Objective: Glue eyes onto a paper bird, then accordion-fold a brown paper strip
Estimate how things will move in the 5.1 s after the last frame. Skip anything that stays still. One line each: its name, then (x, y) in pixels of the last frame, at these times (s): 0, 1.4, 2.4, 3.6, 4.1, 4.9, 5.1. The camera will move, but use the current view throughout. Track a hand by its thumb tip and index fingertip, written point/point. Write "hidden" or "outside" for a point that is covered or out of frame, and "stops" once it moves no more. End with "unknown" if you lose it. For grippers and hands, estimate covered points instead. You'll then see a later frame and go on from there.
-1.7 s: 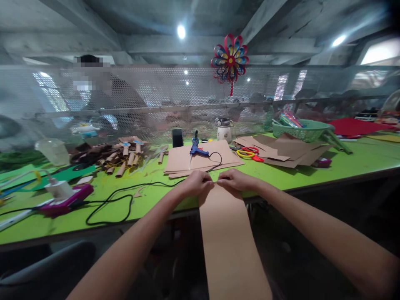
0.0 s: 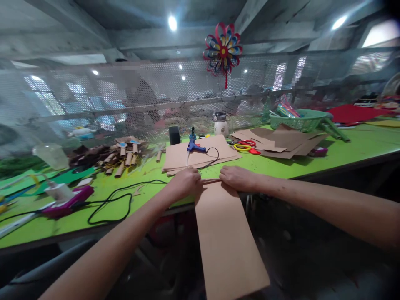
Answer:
brown paper strip: (227, 235) (219, 232) (216, 228) (217, 238) (212, 236) (238, 241) (241, 246)
left hand: (205, 180)/(199, 185) (212, 180)/(210, 186) (205, 188)/(200, 193) (194, 188)/(191, 191) (193, 183)/(185, 188) (225, 197)/(223, 199) (234, 204)/(228, 204)
right hand: (223, 182)/(225, 181) (217, 178)/(218, 182) (215, 187)/(214, 191) (219, 181)/(229, 187) (220, 180)/(228, 185) (235, 210)/(214, 192) (238, 212)/(231, 210)

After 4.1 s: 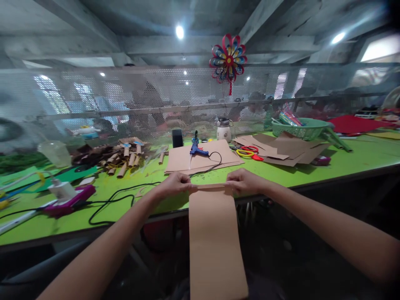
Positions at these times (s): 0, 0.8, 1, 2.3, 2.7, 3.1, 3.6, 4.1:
brown paper strip: (216, 242) (246, 248) (249, 253) (224, 224) (225, 227) (224, 223) (224, 224) (221, 221)
left hand: (197, 187)/(188, 192) (232, 201)/(229, 204) (240, 209)/(233, 209) (209, 185)/(208, 188) (208, 186)/(206, 189) (204, 186)/(204, 190) (203, 189)/(204, 192) (218, 176)/(206, 184)
right hand: (225, 184)/(233, 190) (243, 216)/(222, 196) (248, 218)/(239, 215) (220, 185)/(219, 185) (220, 184)/(223, 185) (227, 184)/(231, 184) (231, 186)/(232, 187) (232, 183)/(233, 187)

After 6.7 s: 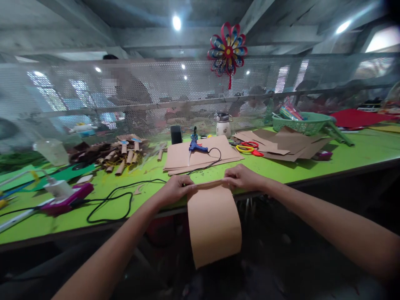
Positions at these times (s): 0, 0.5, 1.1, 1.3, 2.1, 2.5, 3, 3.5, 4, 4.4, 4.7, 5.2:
brown paper strip: (214, 223) (214, 205) (200, 247) (204, 238) (223, 237) (218, 239) (218, 240) (218, 238) (217, 233) (218, 231) (215, 229) (218, 234)
right hand: (223, 181)/(229, 186) (225, 175)/(233, 180) (227, 198)/(224, 196) (222, 186)/(220, 188) (210, 183)/(212, 183) (214, 183)/(216, 183) (223, 185)/(224, 187) (223, 183)/(224, 185) (221, 183)/(224, 184) (213, 181)/(216, 185) (214, 181)/(219, 187) (215, 182)/(221, 186)

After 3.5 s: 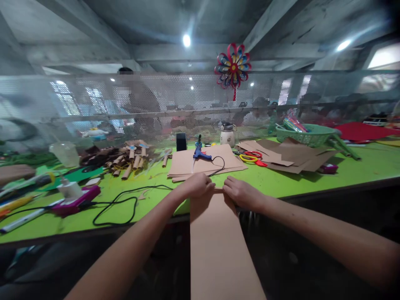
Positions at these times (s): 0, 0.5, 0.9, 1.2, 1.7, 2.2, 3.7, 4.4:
brown paper strip: (221, 248) (219, 243) (221, 241) (217, 239) (221, 244) (225, 248) (220, 234) (219, 239)
left hand: (214, 184)/(206, 192) (214, 191)/(209, 196) (214, 190)/(211, 195) (214, 190)/(213, 194) (203, 194)/(200, 198) (202, 197)/(196, 200) (212, 188)/(210, 193) (212, 186)/(205, 191)
right hand: (227, 192)/(228, 194) (224, 191)/(227, 193) (216, 189)/(219, 193) (218, 189)/(222, 195) (219, 190)/(225, 195) (222, 188)/(227, 193) (219, 184)/(225, 190) (220, 183)/(224, 188)

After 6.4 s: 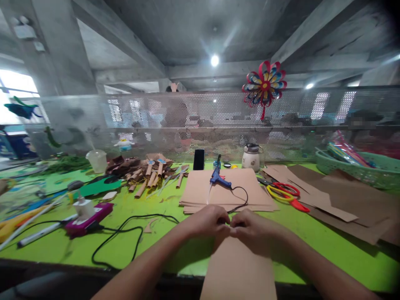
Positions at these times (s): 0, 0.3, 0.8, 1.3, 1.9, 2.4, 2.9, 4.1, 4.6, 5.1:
brown paper strip: (239, 271) (245, 275) (243, 290) outside outside outside outside outside outside outside
left hand: (225, 229)/(230, 229) (222, 236)/(227, 236) (226, 238)/(223, 240) (228, 237)/(228, 240) (229, 236)/(228, 239) (228, 237)/(226, 238) (226, 237)/(224, 241) (223, 250)/(220, 254) (243, 240)/(227, 243) (235, 243)/(232, 248)
right hand: (234, 234)/(237, 240) (233, 235)/(236, 240) (237, 242)/(236, 245) (234, 238)/(232, 240) (244, 239)/(247, 240) (247, 241)/(248, 239) (249, 241)/(251, 243) (250, 255)/(253, 250) (259, 251)/(257, 248) (250, 239)/(254, 245)

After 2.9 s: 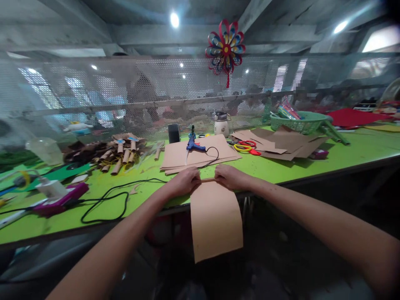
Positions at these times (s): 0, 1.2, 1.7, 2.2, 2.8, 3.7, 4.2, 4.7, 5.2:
left hand: (200, 181)/(199, 184) (197, 186)/(196, 190) (210, 175)/(200, 183) (206, 180)/(205, 185) (207, 178)/(208, 181) (204, 180)/(204, 184) (201, 182)/(199, 184) (198, 183)/(197, 185) (196, 182)/(196, 185)
right hand: (217, 179)/(218, 180) (218, 186)/(220, 184) (223, 181)/(222, 181) (216, 175)/(219, 179) (213, 176)/(213, 181) (216, 179)/(219, 181) (223, 176)/(224, 178) (222, 176)/(222, 178) (224, 171)/(221, 170)

